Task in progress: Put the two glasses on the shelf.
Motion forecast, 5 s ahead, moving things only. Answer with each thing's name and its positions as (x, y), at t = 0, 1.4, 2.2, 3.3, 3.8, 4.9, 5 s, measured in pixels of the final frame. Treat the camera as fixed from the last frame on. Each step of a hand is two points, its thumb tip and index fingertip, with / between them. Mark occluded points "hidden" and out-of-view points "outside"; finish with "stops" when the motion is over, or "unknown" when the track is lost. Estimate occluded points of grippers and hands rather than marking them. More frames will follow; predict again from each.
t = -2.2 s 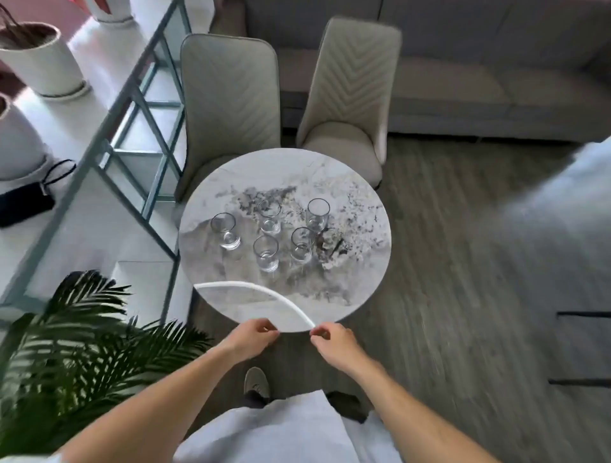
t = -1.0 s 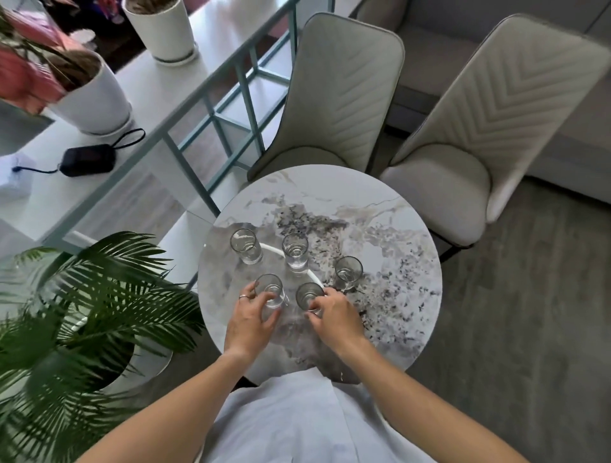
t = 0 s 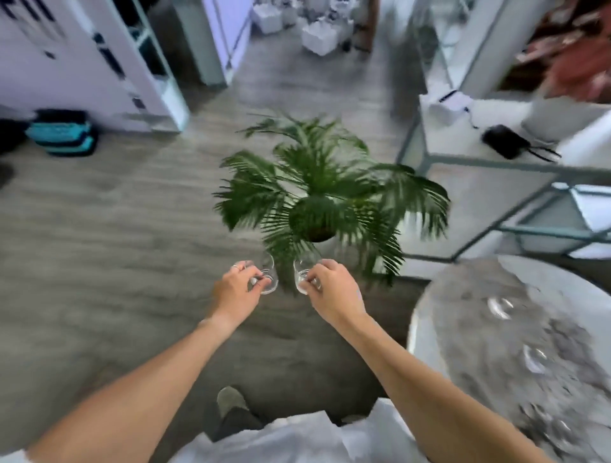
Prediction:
clear drinking glass: (264, 273) (137, 54) outside outside outside outside outside
clear drinking glass: (306, 273) (170, 47) outside outside outside outside outside
left hand: (267, 282)/(263, 281) (140, 57)/(137, 58) outside outside outside outside outside
right hand: (303, 280)/(308, 281) (166, 46)/(171, 47) outside outside outside outside outside

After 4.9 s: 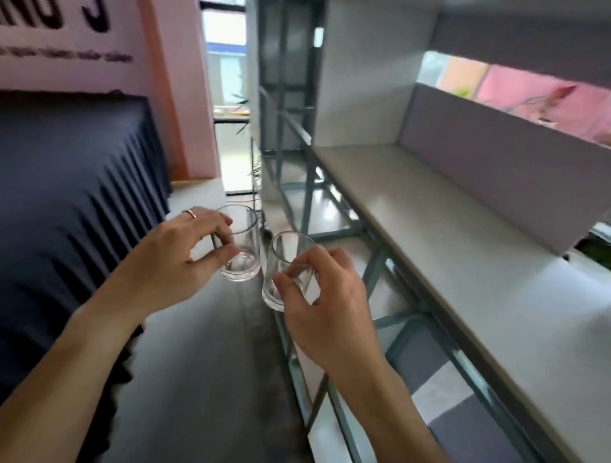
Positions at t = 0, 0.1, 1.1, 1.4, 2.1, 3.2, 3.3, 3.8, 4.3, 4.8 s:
clear drinking glass: (237, 242) (250, 206) (357, 143) (368, 145) (372, 137) (372, 134) (372, 134) (372, 134) hidden hidden
clear drinking glass: (286, 270) (303, 233) (394, 161) (397, 154) (400, 139) (394, 135) (394, 135) (394, 135) hidden hidden
left hand: (241, 245)/(232, 243) (249, 204)/(243, 203) (365, 138)/(357, 136) (378, 138)/(370, 137) (379, 148)/(373, 138) (381, 165)/(380, 151) (378, 168)/(375, 157) (363, 229)/(352, 229) outside outside
right hand: (278, 272)/(291, 269) (293, 235)/(305, 234) (385, 148)/(392, 152) (391, 142)/(397, 144) (402, 144)/(408, 136) (393, 156)/(395, 139) (395, 159)/(396, 143) (389, 232)/(386, 226) outside outside

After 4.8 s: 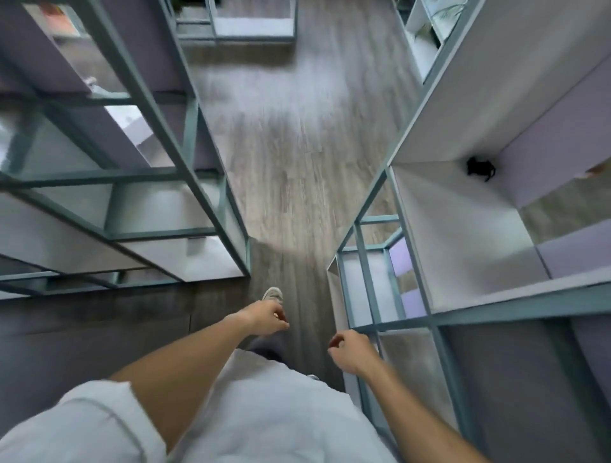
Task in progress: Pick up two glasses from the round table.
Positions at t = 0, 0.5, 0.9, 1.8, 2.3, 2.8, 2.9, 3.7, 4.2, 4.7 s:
left hand: (290, 320)/(286, 322) (316, 203)/(313, 208) (337, 170)/(333, 175) (419, 87)/(416, 90) (544, 63)/(538, 67) outside outside outside outside outside
right hand: (332, 346)/(328, 347) (324, 248)/(322, 250) (330, 186)/(327, 189) (433, 90)/(428, 93) (553, 74)/(547, 79) outside outside outside outside outside

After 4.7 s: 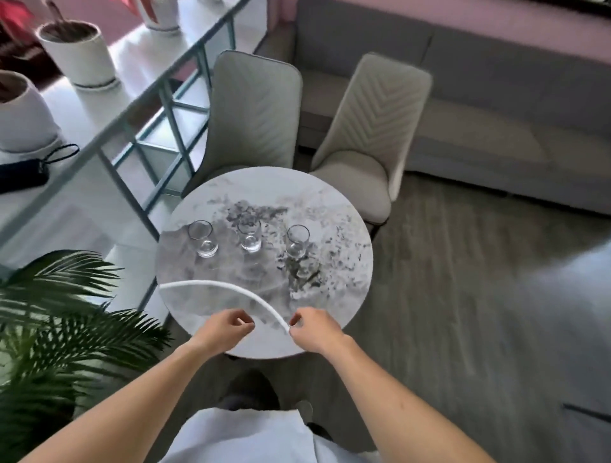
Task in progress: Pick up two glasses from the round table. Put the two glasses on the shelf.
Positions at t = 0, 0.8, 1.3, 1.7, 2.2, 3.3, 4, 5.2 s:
clear drinking glass: (249, 235) (252, 235) (249, 243) (184, 311) outside hidden hidden hidden
clear drinking glass: (298, 242) (299, 238) (296, 243) (246, 304) outside hidden hidden hidden
left hand: (252, 326)/(251, 331) (253, 246)/(253, 227) (251, 246)/(246, 248) (189, 327)/(183, 329) outside unknown
right hand: (294, 327)/(292, 327) (300, 247)/(301, 245) (295, 251)/(298, 250) (241, 320)/(247, 313) outside unknown

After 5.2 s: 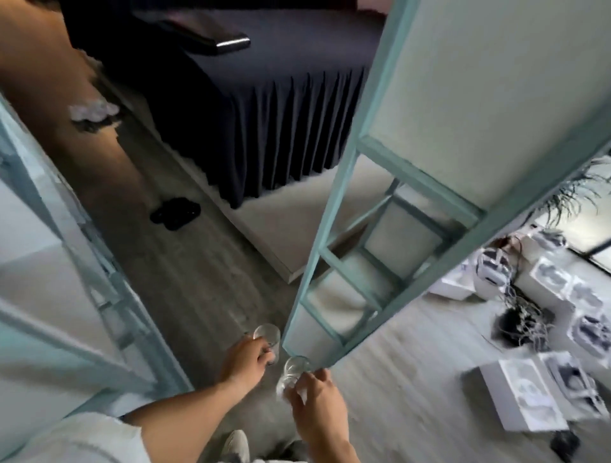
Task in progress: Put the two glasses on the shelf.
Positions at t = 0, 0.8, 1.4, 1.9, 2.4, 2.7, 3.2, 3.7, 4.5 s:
clear drinking glass: (266, 343) (247, 210) (292, 131) (374, 55) outside outside (504, 14) (511, 11) (530, 16)
clear drinking glass: (292, 378) (257, 231) (293, 154) (385, 63) (510, 6) (522, 43) (553, 64) (571, 64) (572, 57)
left hand: (269, 353)/(267, 354) (251, 229)/(249, 233) (293, 163)/(291, 162) (380, 97)/(378, 92) (479, 21)/(477, 24) (510, 43)/(506, 41) (530, 61)/(527, 62) (530, 65)/(556, 42) (535, 84)/(549, 80)
right hand: (284, 385)/(293, 381) (255, 253)/(261, 246) (291, 176)/(296, 185) (391, 78)/(395, 86) (523, 13)/(522, 21) (535, 54)/(532, 62) (560, 75)/(583, 71) (577, 79)/(606, 67) (577, 86)/(603, 65)

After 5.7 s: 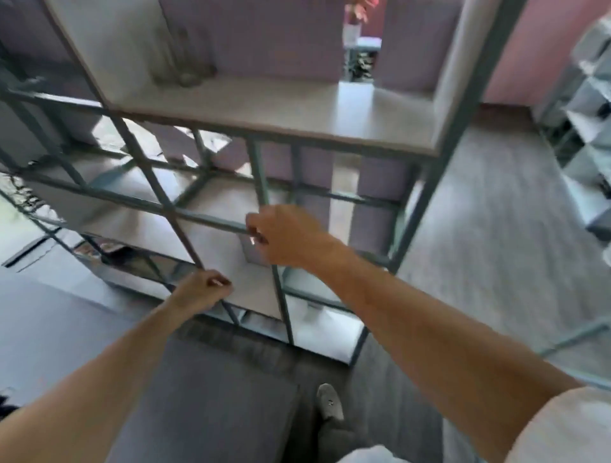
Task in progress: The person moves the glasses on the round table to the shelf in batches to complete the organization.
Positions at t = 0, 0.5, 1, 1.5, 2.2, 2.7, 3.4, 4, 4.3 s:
left hand: (236, 293)/(233, 296) (371, 433)/(369, 435) (468, 360)/(465, 363) (500, 273)/(497, 279) (582, 233)/(583, 232) outside outside outside outside
right hand: (267, 245)/(264, 243) (439, 462)/(431, 462) (516, 404)/(513, 408) (504, 302)/(501, 306) outside outside outside outside outside

